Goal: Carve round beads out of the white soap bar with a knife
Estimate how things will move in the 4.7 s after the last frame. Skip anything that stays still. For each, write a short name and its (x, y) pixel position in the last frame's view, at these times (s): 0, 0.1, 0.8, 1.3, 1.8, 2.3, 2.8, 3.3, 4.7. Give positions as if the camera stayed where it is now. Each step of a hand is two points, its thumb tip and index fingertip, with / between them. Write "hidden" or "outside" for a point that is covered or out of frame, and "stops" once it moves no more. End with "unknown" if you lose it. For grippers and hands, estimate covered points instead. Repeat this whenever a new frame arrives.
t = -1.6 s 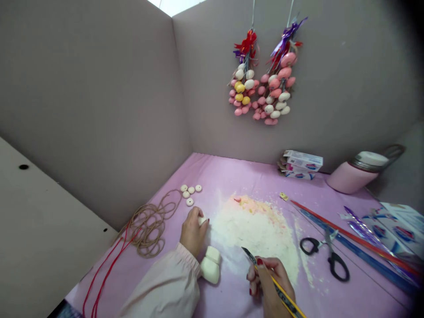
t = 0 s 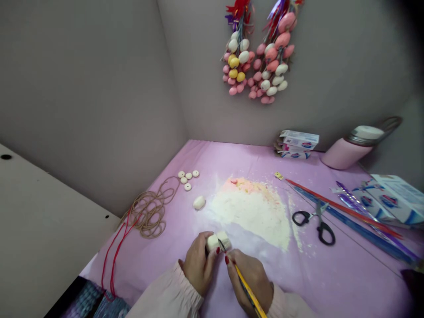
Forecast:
yellow craft knife: (244, 283) (244, 285) (252, 290) (245, 288) (251, 296) (244, 284) (247, 295) (249, 288) (243, 283)
right hand: (230, 264)/(227, 267) (230, 265)/(226, 269) (233, 267)/(231, 270) (231, 268)/(229, 273) (234, 271)/(232, 275) (230, 266)/(226, 268) (231, 272)/(229, 278) (233, 264)/(229, 265) (231, 266)/(229, 269)

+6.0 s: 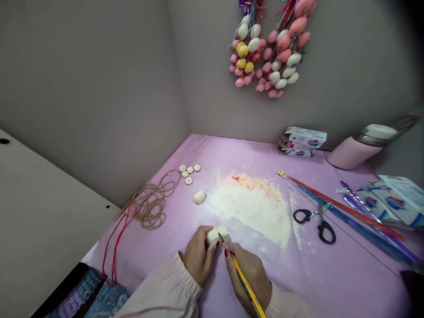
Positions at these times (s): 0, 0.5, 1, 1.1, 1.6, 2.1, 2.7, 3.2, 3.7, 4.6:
yellow craft knife: (243, 278) (252, 287) (242, 276) (242, 277) (251, 286) (245, 276) (247, 284) (247, 278) (245, 280) (243, 273)
right hand: (231, 258)/(222, 249) (236, 264)/(228, 256) (229, 256)/(221, 249) (230, 256)/(221, 250) (235, 261)/(228, 255) (231, 256)/(224, 248) (231, 261)/(224, 258) (232, 255)/(224, 248) (230, 258)/(223, 253) (230, 253)/(222, 247)

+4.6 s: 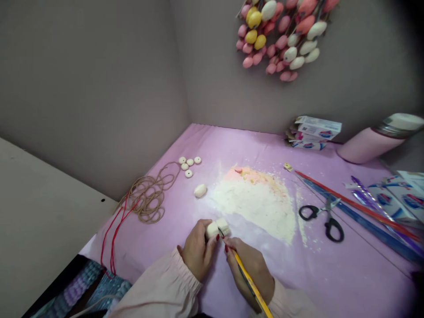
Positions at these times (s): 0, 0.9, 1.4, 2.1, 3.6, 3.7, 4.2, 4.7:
yellow craft knife: (246, 274) (262, 280) (256, 258) (247, 267) (244, 276) (243, 277) (249, 294) (251, 294)
white soap bar: (218, 230) (216, 232) (219, 246) (222, 236) stops
left hand: (216, 237)/(215, 226) (215, 239)/(216, 228) (219, 258)/(216, 246) (220, 245)/(219, 231) (219, 246)/(219, 229) (219, 247)/(219, 229) (221, 250)/(221, 232) (218, 247)/(220, 229)
right hand: (232, 251)/(223, 246) (245, 262)/(239, 252) (245, 252)/(244, 241) (237, 260)/(230, 249) (233, 260)/(224, 254) (233, 263)/(225, 256) (236, 270)/(227, 262) (239, 274)/(231, 267)

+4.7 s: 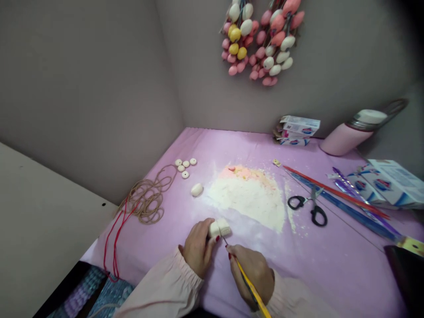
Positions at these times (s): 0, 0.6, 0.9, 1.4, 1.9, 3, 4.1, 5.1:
yellow craft knife: (245, 276) (242, 271) (246, 280) (245, 274) (255, 281) (262, 284) (261, 285) (259, 278)
right hand: (234, 261)/(227, 255) (231, 255)/(224, 252) (233, 261)/(226, 259) (232, 252)/(223, 249) (234, 257)/(228, 257) (238, 259)/(231, 256) (235, 257)/(227, 252) (235, 251)/(229, 246)

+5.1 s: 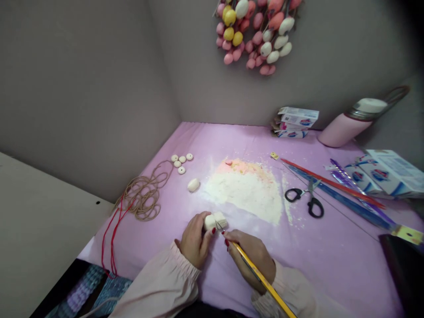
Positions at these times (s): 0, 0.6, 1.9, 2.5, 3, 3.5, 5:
right hand: (232, 245)/(225, 240) (232, 249)/(224, 244) (232, 248)/(224, 243) (230, 249)/(223, 247) (233, 246)/(225, 240) (229, 243)/(224, 237) (225, 237)/(220, 233)

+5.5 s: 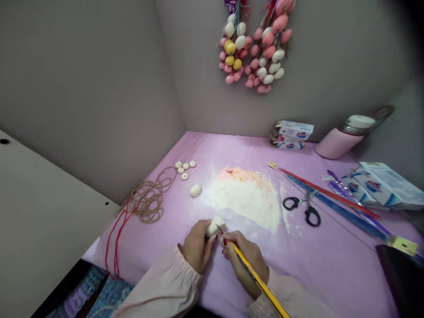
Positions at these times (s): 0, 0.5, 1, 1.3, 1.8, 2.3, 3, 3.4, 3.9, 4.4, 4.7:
yellow craft knife: (252, 271) (247, 261) (247, 275) (246, 278) (245, 270) (251, 276) (245, 267) (251, 274) (248, 268) (254, 274) (249, 265)
right hand: (230, 245)/(224, 240) (225, 239)/(219, 233) (227, 247)/(219, 242) (226, 252)/(220, 249) (227, 245)/(219, 239) (231, 251)/(224, 248) (227, 244)/(218, 239) (229, 249)/(224, 243) (226, 245)/(220, 240) (231, 249)/(226, 246) (229, 244)/(223, 238)

